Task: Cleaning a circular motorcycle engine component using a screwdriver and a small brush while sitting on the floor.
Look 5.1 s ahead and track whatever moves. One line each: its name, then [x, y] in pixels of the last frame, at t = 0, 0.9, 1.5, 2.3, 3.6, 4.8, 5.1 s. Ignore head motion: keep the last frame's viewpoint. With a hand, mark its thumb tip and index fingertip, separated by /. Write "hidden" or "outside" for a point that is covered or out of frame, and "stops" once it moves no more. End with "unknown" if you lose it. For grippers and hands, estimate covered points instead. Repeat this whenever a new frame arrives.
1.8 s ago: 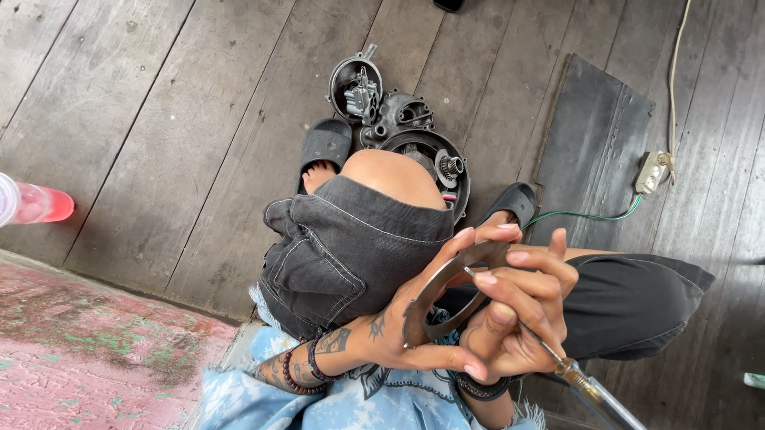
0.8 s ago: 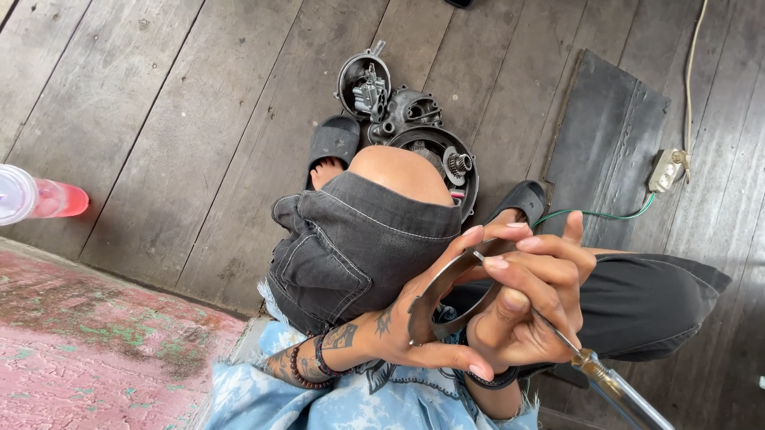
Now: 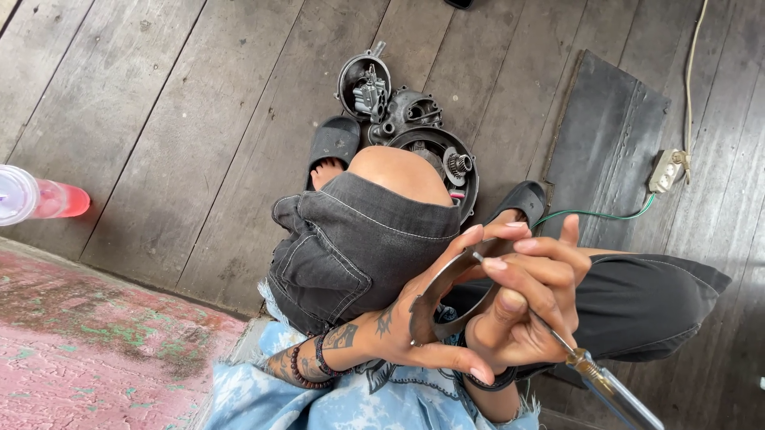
dark metal clutch ring plate: [460, 293] [462, 291] [460, 293] [460, 292] [477, 294] [467, 299] [464, 300]
clear-handled flathead screwdriver: [567, 346] [564, 352] [577, 344] [566, 343] [580, 299] [575, 347] [577, 346]
left hand: [490, 383]/[482, 232] [491, 385]/[481, 230] [490, 387]/[487, 231] [489, 385]/[482, 228] [488, 422]/[466, 282] [452, 422]/[476, 256] [459, 424]/[477, 263]
right hand: [509, 287]/[488, 266] [508, 299]/[488, 277] [515, 284]/[492, 263] [509, 282]/[488, 262] [546, 289]/[517, 281] [539, 305]/[515, 288] [536, 297]/[518, 282]

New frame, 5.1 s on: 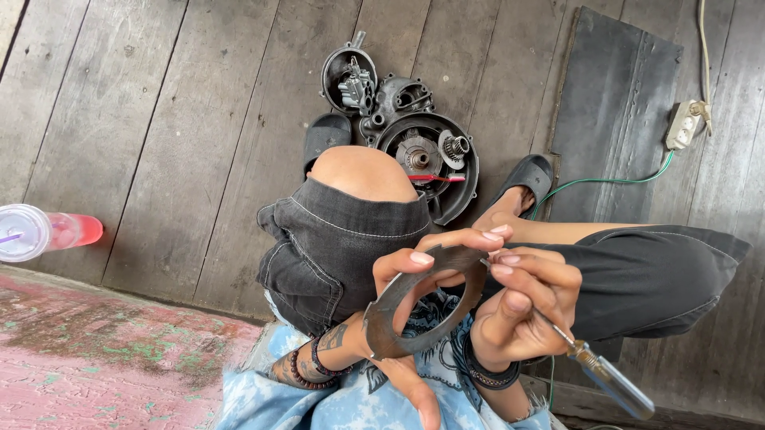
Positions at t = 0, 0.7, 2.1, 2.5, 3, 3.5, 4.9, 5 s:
clear-handled flathead screwdriver: [563, 336] [565, 337] [572, 335] [562, 351] [562, 351] [565, 348] [540, 362] [539, 362]
left hand: [435, 427]/[424, 264] [439, 429]/[423, 266] [438, 428]/[430, 273] [433, 429]/[428, 271] [432, 429]/[431, 272] [435, 427]/[438, 271] outside/[456, 249] outside/[458, 251]
right hand: [516, 288]/[500, 273] [509, 290]/[489, 272] [517, 286]/[499, 272] [504, 303]/[484, 289] [505, 305]/[485, 288] [510, 300]/[491, 285] [481, 320]/[465, 303] [480, 317]/[464, 303]

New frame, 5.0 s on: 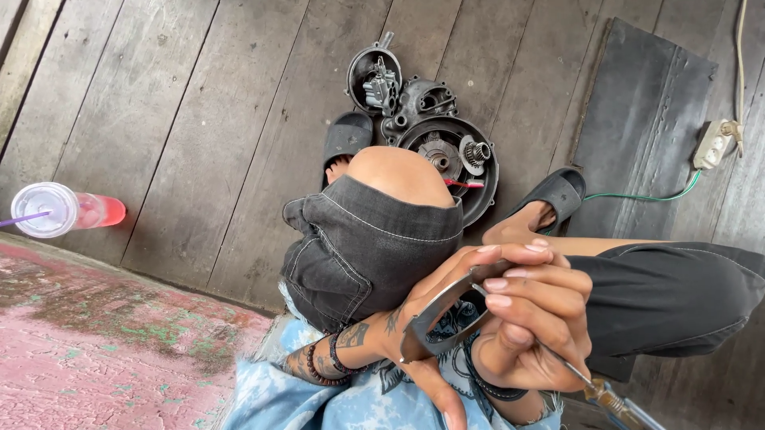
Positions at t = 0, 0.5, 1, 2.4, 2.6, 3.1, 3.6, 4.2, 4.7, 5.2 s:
dark metal clutch ring plate: [453, 313] [452, 318] [455, 319] [459, 318] [456, 316] [458, 317] [471, 311] stops
clear-handled flathead screwdriver: [573, 371] [579, 374] [581, 373] [576, 372] [565, 377] [568, 376] [584, 387] [567, 386] stops
left hand: outside/[497, 251] outside/[504, 257] outside/[503, 256] outside/[508, 257] outside/[502, 255] outside/[505, 254] outside/[479, 226] [408, 374]/[529, 233] [424, 377]/[525, 234] [434, 387]/[527, 242]
right hand: [512, 321]/[493, 305] [524, 318]/[502, 303] [526, 314]/[504, 300] [527, 314]/[505, 298] [515, 325]/[494, 307] [518, 324]/[496, 308] [548, 353]/[525, 332] [510, 328]/[491, 314] [502, 322]/[484, 313] [505, 322]/[486, 313]

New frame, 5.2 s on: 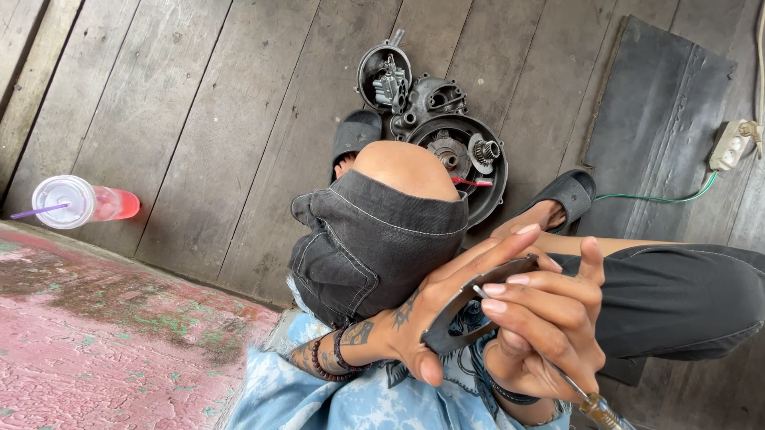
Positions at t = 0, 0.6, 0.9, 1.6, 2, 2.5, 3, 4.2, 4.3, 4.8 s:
dark metal clutch ring plate: [475, 305] [474, 305] [478, 305] [478, 310] [482, 306] [508, 291] [514, 263] [506, 249] [509, 249] [468, 217]
clear-handled flathead screwdriver: [564, 379] [561, 381] [564, 378] [568, 375] [587, 375] [586, 409] [552, 417] [558, 399] [572, 387] [560, 379]
left hand: [433, 374]/[530, 236] [446, 385]/[529, 234] [450, 391]/[534, 236] [448, 385]/[533, 244] [420, 361]/[535, 231] [436, 279]/[569, 203] [461, 297]/[530, 199] [478, 296]/[519, 233] [478, 295]/[522, 231] [381, 197]/[493, 116]
right hand: [507, 315]/[489, 307] [506, 320]/[489, 312] [511, 316]/[492, 307] [522, 331]/[501, 307] [555, 329]/[534, 309] [535, 342]/[514, 332] [487, 350]/[470, 339] [497, 353]/[476, 335] [511, 333]/[488, 322] [506, 334]/[485, 313]

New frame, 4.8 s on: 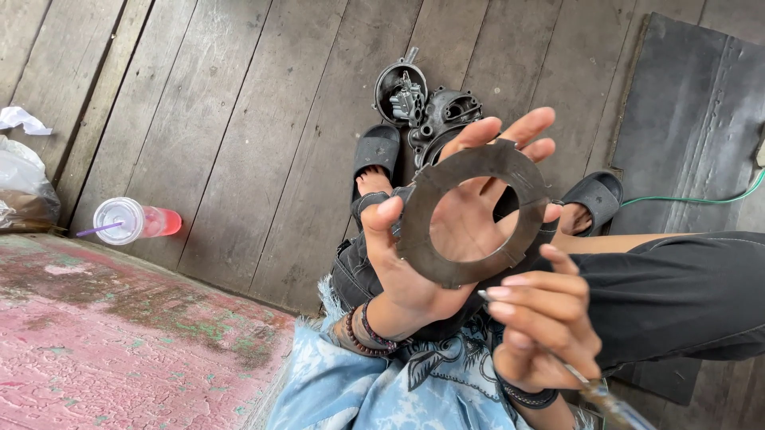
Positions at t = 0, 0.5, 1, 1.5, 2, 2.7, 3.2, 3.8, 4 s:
clear-handled flathead screwdriver: [570, 371] [557, 365] [559, 360] [565, 356] [553, 371] [554, 365] [550, 365] [552, 362] [563, 357]
left hand: [394, 199]/[493, 124] [418, 234]/[504, 159] [412, 236]/[495, 155] [413, 240]/[495, 160] [412, 238]/[489, 164] stops
right hand: [516, 328]/[497, 310] [503, 312]/[486, 304] [503, 308]/[488, 298] [505, 297]/[487, 290] [497, 319]/[478, 309] [498, 312]/[482, 301] [495, 313]/[478, 304] [495, 310]/[477, 299] [497, 303]/[480, 292]

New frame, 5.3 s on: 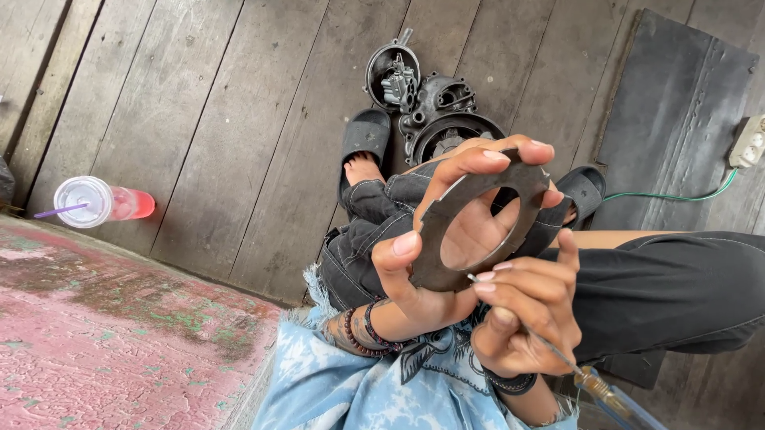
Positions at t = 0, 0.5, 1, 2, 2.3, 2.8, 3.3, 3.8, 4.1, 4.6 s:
clear-handled flathead screwdriver: [563, 357] [546, 365] [560, 356] [563, 357] [563, 357] [551, 361] [550, 364] [557, 353] [671, 276] [603, 302]
left hand: [412, 234]/[497, 160] [409, 241]/[494, 167] [405, 235]/[495, 157] [409, 237]/[499, 161] [412, 236]/[498, 162] [411, 238]/[499, 167] [412, 239]/[498, 169] [408, 221]/[488, 148] [413, 195]/[527, 127] [386, 261]/[522, 107]
right hand: [497, 300]/[481, 288] [489, 312]/[473, 303] [495, 297]/[478, 286] [498, 297]/[481, 286] [497, 296]/[480, 287] [492, 309]/[475, 296] [487, 305]/[472, 299] [493, 292]/[476, 285] [607, 259]/[579, 251] [558, 278]/[529, 266]

